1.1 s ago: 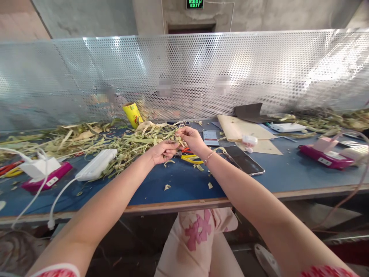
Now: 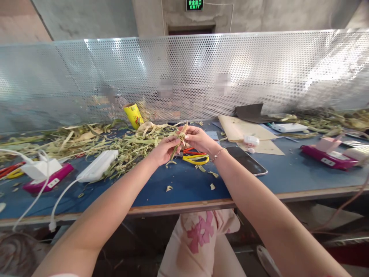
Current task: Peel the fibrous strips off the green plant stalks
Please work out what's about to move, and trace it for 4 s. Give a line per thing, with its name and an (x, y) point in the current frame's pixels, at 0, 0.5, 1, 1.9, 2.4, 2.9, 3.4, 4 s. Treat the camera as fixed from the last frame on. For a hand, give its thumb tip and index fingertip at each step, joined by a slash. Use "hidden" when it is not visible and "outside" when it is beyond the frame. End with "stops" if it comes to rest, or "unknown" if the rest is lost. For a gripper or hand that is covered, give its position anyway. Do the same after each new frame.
green plant stalk with dry fibrous strips: (180, 141) (181, 142) (180, 145) (179, 149) (177, 150) (170, 154) (180, 157) (179, 155)
left hand: (182, 140)/(181, 142) (183, 144)/(182, 145) (182, 145)/(179, 144) (182, 149)/(181, 145) (178, 153)/(180, 151) (170, 148)/(176, 146) (181, 151)/(183, 151) (180, 150)/(179, 153)
right hand: (184, 138)/(180, 131) (184, 138)/(179, 131) (185, 128)/(188, 131) (181, 138)/(189, 143) (185, 131)/(193, 136) (191, 123)/(198, 131) (188, 126)/(196, 133) (193, 131)/(198, 138)

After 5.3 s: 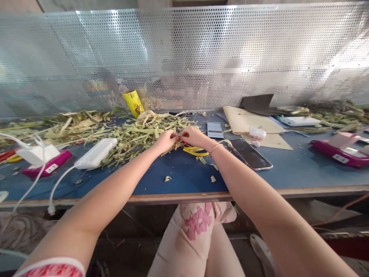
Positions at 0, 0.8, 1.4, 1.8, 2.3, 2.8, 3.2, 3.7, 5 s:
left hand: (177, 138)/(178, 139) (178, 140)/(179, 138) (182, 145)/(181, 140) (178, 141)/(180, 137) (179, 139)/(179, 138) (174, 139)/(178, 136) (184, 143)/(183, 143) (181, 139)/(180, 140) (185, 144)/(182, 140)
right hand: (182, 138)/(181, 140) (182, 137)/(180, 139) (181, 132)/(183, 136) (184, 130)/(187, 135) (185, 130)/(188, 135) (185, 130)/(188, 135) (185, 131)/(187, 136) (182, 131)/(185, 136) (181, 131)/(182, 136)

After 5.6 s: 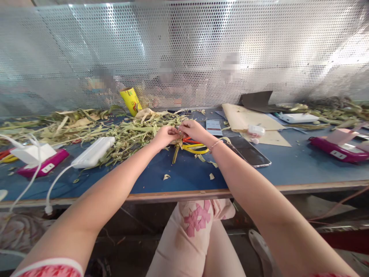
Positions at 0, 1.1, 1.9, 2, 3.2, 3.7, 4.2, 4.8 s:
right hand: (179, 128)/(181, 133) (179, 128)/(177, 128) (185, 133)/(181, 136) (185, 134)/(181, 136) (184, 137)/(183, 140) (185, 138)/(181, 140) (185, 135)/(181, 137) (183, 136)/(181, 136)

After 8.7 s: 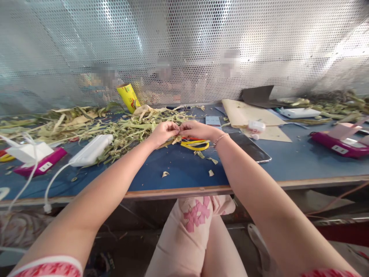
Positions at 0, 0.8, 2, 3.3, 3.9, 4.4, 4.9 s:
left hand: (183, 133)/(179, 131) (182, 133)/(179, 131) (181, 132)/(179, 131) (181, 133)/(178, 131) (181, 129)/(176, 129) stops
right hand: (180, 134)/(182, 135) (181, 133)/(183, 134) (182, 132)/(182, 133) (181, 133)/(182, 135) (181, 129)/(182, 129) (185, 127)/(178, 130) (185, 128)/(181, 131)

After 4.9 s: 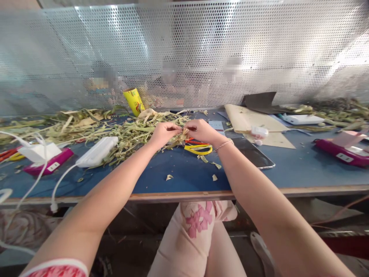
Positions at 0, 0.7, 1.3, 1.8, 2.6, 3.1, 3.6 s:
green plant stalk with dry fibrous strips: (181, 136) (181, 135) (180, 136) (176, 135) (172, 137) (173, 137) (170, 136)
left hand: (183, 131)/(182, 131) (181, 125)/(179, 128) (181, 126)/(176, 132) (173, 121)/(167, 133) (172, 119)/(166, 131) (173, 119)/(166, 130) (169, 115)/(163, 130)
right hand: (189, 132)/(185, 135) (190, 131)/(192, 133) (187, 134)/(187, 137) (181, 135)/(184, 138) (176, 137)/(183, 139) (177, 137)/(184, 138) (172, 132)/(178, 138)

